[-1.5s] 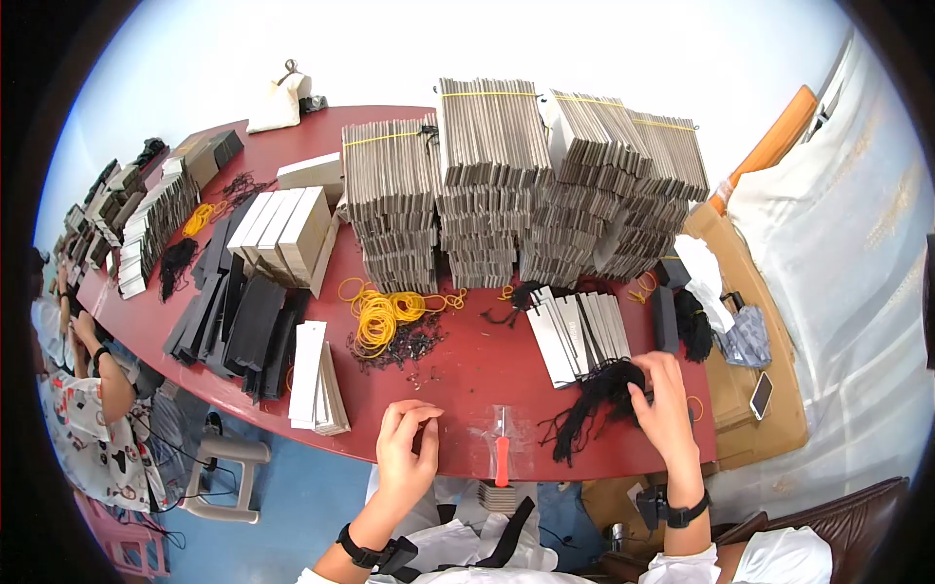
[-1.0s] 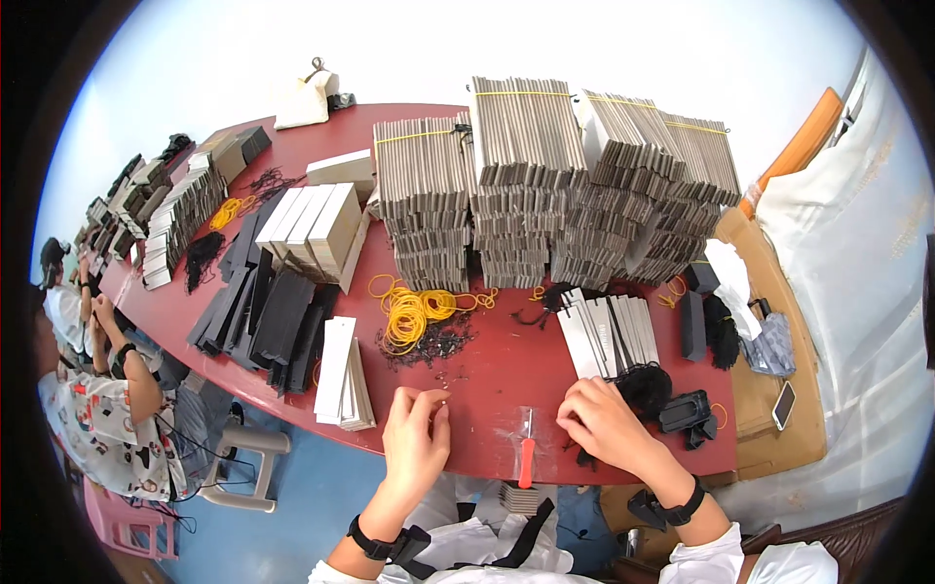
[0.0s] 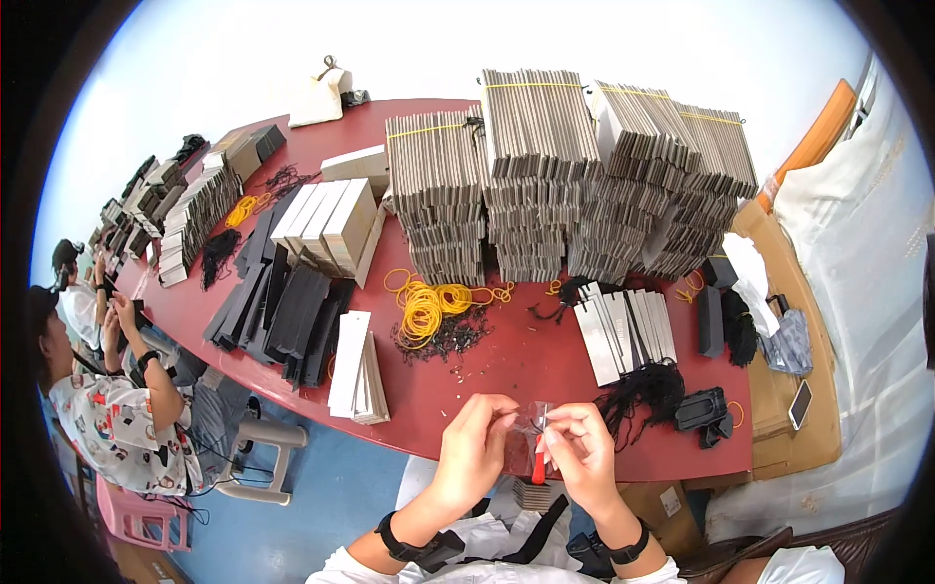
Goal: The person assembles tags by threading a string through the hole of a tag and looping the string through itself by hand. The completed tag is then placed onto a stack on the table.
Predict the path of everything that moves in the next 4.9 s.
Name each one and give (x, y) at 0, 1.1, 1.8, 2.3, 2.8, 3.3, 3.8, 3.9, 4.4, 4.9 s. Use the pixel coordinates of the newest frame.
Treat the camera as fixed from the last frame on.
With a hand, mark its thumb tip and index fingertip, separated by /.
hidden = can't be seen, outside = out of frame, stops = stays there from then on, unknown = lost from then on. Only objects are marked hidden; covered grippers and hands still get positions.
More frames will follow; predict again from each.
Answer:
black string: (532, 426) (535, 433) (502, 410) (487, 435) (520, 462) (520, 463) (530, 477) (531, 478) (534, 481) (527, 453)
left hand: (508, 417)/(507, 410) (526, 435)/(521, 426) (469, 423)/(465, 422) (464, 418)/(470, 421) (505, 468)/(508, 465) (515, 465)/(519, 458) (528, 478)/(527, 475) (528, 480)/(527, 479) (531, 479)/(533, 481) (511, 439)/(516, 444)
right hand: (546, 436)/(548, 417) (543, 431)/(544, 426) (533, 429)/(532, 418) (525, 499)/(523, 494) (534, 449)/(523, 431) (523, 471)/(536, 461) (532, 479)/(538, 469) (534, 479)/(538, 470) (538, 479)/(537, 467) (546, 453)/(550, 448)

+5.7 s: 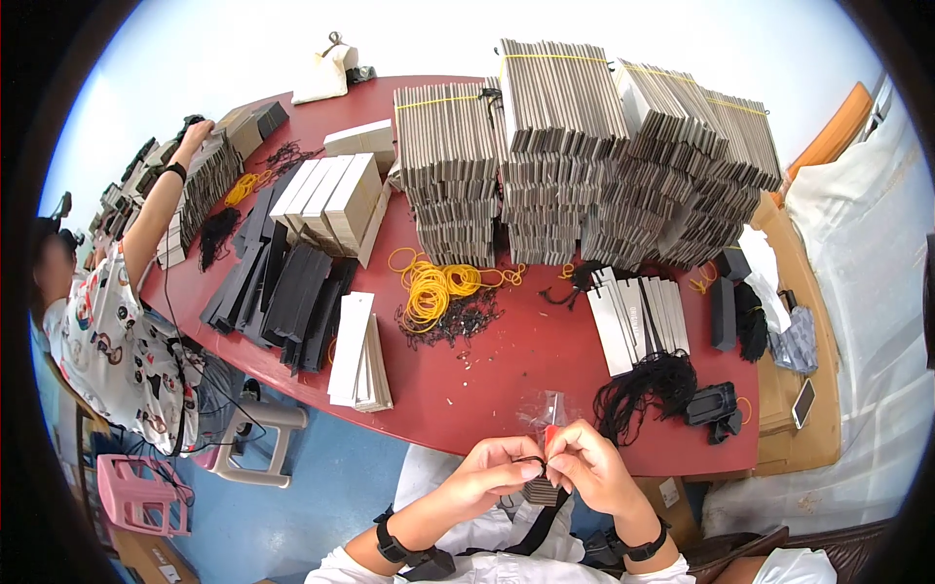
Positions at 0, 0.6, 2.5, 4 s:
left hand: (532, 467)/(541, 469) (528, 464)/(533, 454) (527, 455)/(530, 450) (507, 470)/(512, 459)
right hand: (549, 460)/(552, 453) (546, 465)/(544, 451) (550, 463)/(541, 445) (543, 486)/(538, 480)

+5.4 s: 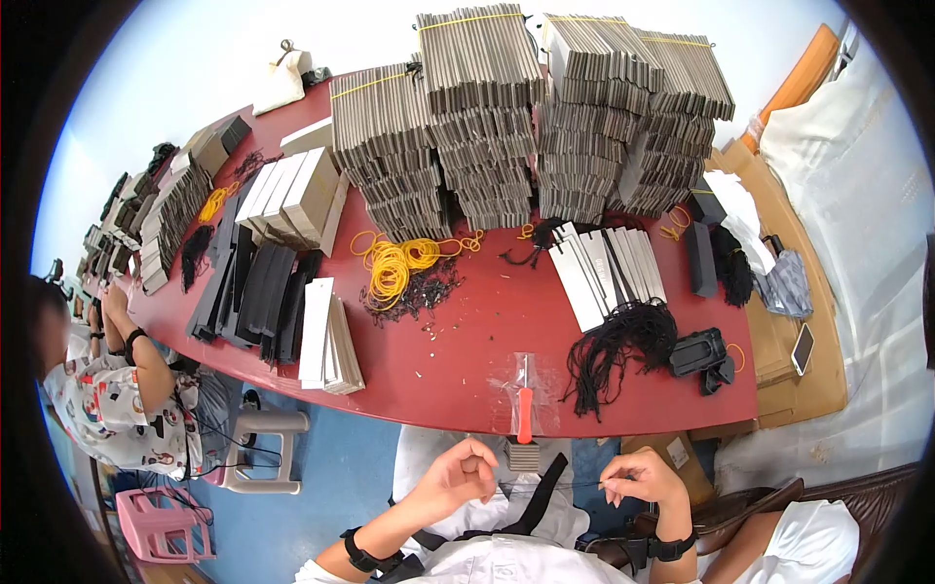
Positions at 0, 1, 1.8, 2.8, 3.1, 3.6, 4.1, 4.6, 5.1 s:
black string: (552, 480) (538, 476) (537, 474) (534, 477) (537, 477) (530, 504) (542, 508) (530, 528) (506, 495)
left hand: (493, 485)/(493, 467) (494, 484)/(516, 476) (497, 478)/(512, 474) (507, 490)/(508, 485) (513, 485)/(512, 478) (508, 505)/(512, 498) (527, 520)/(538, 510) (524, 534)/(528, 521) (498, 478)/(495, 466)
right hand: (605, 485)/(600, 485) (564, 486)/(556, 482) (561, 483)/(554, 479) (561, 481)/(553, 477) (560, 485)/(552, 479) (562, 516)/(556, 509) (540, 511)/(553, 500) (518, 524)/(521, 496) (492, 532)/(487, 508)

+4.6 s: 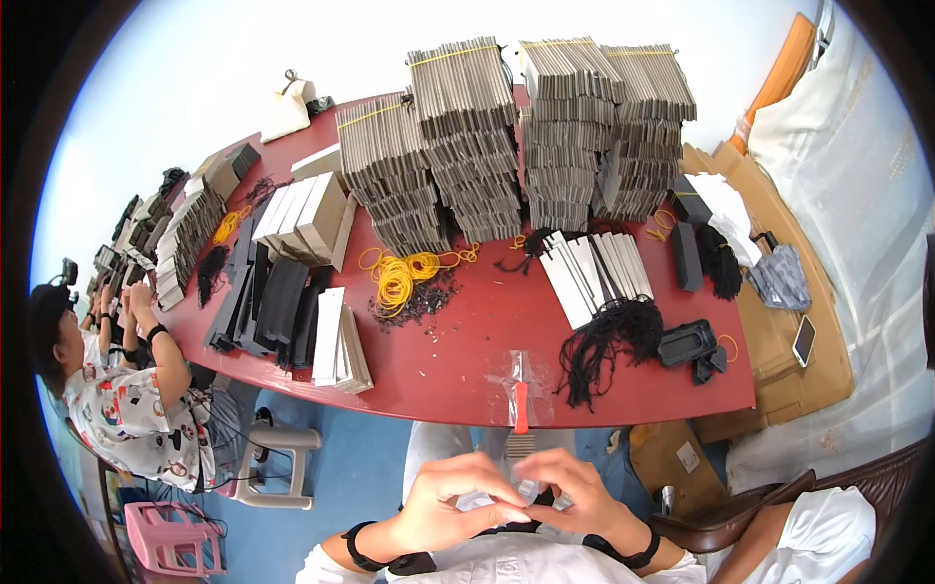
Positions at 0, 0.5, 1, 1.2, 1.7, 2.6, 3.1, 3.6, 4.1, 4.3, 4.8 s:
black string: (526, 511) (501, 476) (473, 356) (500, 293) hidden hidden hidden hidden hidden hidden hidden
black string: hidden hidden hidden hidden hidden (513, 410) (515, 391) (504, 356) (501, 367) (506, 369) (477, 344)
white paper tag: (565, 292) (565, 292) (565, 292) (564, 322) (539, 276) stops
left hand: (519, 514)/(521, 500) (489, 453)/(487, 442) (434, 336)/(437, 331) (460, 304)/(459, 293) (429, 345)/(431, 331) (430, 330)/(426, 325) (421, 327)/(419, 324) (485, 364)/(486, 353) (491, 375)/(484, 348) (499, 378)/(494, 362) (427, 342)/(427, 335)
right hand: (517, 511)/(518, 481) (491, 517)/(485, 493) (552, 387)/(552, 371) (564, 310)/(565, 282) (565, 367)/(563, 356) (526, 411)/(525, 403) (528, 391)/(531, 385) (516, 369)/(513, 339) (508, 369)/(511, 359) (512, 368)/(515, 365) (544, 376)/(522, 353)

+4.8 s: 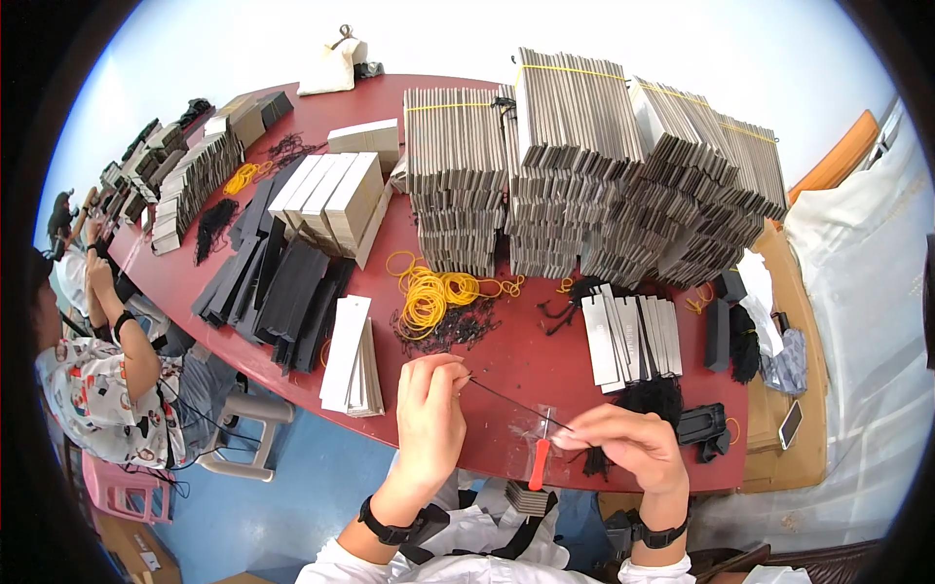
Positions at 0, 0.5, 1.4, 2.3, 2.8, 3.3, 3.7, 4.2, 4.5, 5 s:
black string: (519, 404) (544, 419) (550, 442) (536, 457) (532, 466) (541, 473) (529, 456) (522, 458) (529, 468) (522, 473)
left hand: (457, 382)/(461, 378) (521, 456)/(519, 454) (531, 447)/(538, 452) (528, 468)/(531, 465) (528, 470)/(531, 462) (534, 477)/(539, 475) (516, 452)/(511, 453) (531, 469)/(534, 456) (530, 474)/(537, 473) (519, 481)/(528, 479)
right hand: (586, 454)/(571, 430) (552, 405)/(548, 389) (554, 459)/(569, 448) (543, 459)/(541, 442) (527, 471)/(541, 458) (543, 469)/(545, 463) (546, 456)/(551, 450) (543, 454)/(546, 450) (542, 467)/(543, 463) (535, 476)/(540, 469)

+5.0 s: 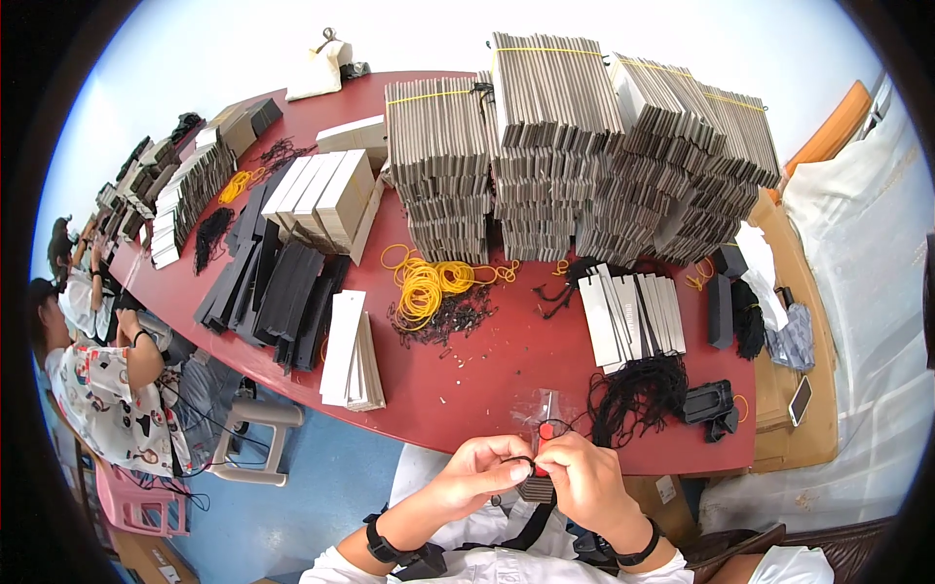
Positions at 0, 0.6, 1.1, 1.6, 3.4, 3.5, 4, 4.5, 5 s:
black string: (526, 460) (515, 449) (522, 449) (520, 459) (527, 505) (526, 505) (514, 514) (547, 510) (540, 506)
left hand: (523, 468)/(532, 466) (524, 454)/(523, 445) (521, 452)/(520, 445) (523, 461)/(527, 458) (489, 501)/(497, 483) (487, 498)/(492, 480) (465, 490)/(475, 483) (502, 512)/(502, 506) (512, 505)/(525, 506)
right hand: (539, 463)/(543, 456) (538, 458)/(541, 444) (543, 452)/(547, 444) (542, 465)/(542, 452) (578, 518)/(570, 510) (577, 519)/(569, 511) (557, 527)/(559, 518) (587, 518)/(588, 512) (556, 517)/(553, 510)

